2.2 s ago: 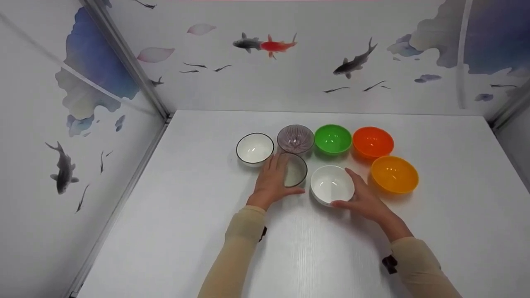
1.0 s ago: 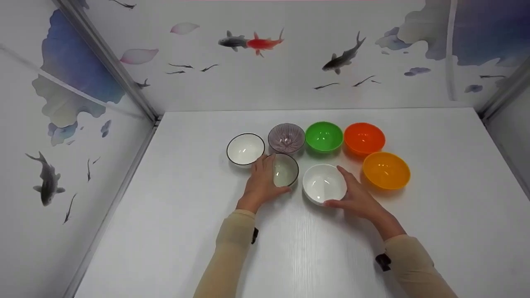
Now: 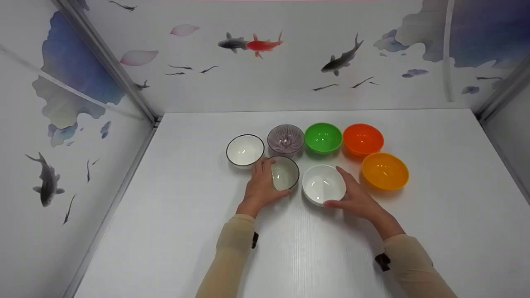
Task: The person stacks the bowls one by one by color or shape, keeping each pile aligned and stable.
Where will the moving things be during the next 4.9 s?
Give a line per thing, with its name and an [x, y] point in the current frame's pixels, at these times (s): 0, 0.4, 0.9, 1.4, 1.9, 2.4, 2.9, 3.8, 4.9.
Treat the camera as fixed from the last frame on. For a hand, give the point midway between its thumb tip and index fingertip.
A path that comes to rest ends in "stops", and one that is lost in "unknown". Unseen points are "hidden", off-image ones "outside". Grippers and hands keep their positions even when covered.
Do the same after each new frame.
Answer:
grey-green bowl with dark rim: [282, 173] [281, 174] [282, 174] [283, 174] [285, 173] [287, 172] [291, 171] [305, 171] [326, 178]
left hand: [287, 176] [286, 177] [287, 179] [288, 180] [290, 179] [292, 179] [296, 177] [308, 178] [329, 187]

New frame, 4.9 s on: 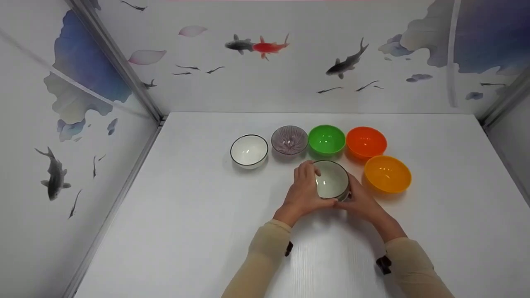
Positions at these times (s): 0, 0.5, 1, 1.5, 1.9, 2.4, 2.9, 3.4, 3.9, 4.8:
left hand: [331, 188] [332, 189] [334, 190] [334, 191] [334, 192] [334, 192] [335, 189] [326, 187] [307, 176] [275, 163]

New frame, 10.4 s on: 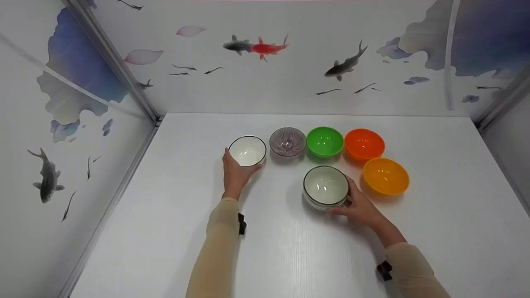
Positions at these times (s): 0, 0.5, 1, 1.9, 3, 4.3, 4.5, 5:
white bowl with black rim: [248, 152] [247, 152] [247, 152] [243, 154] [245, 154] [249, 158] [252, 160] [255, 163]
left hand: [248, 157] [248, 156] [249, 155] [245, 157] [246, 158] [250, 162] [252, 163] [256, 166]

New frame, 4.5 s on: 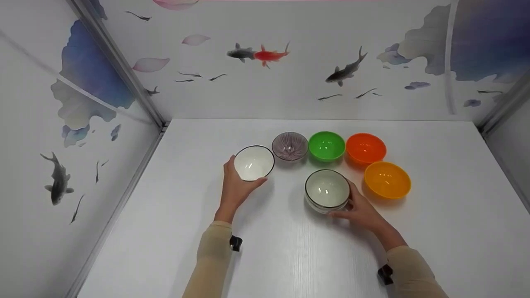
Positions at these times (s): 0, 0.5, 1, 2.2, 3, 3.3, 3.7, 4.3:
white bowl with black rim: [254, 164] [257, 166] [261, 169] [274, 168] [280, 168] [283, 168] [286, 167] [293, 169]
left hand: [255, 167] [258, 170] [261, 172] [273, 170] [279, 171] [281, 171] [285, 170] [291, 171]

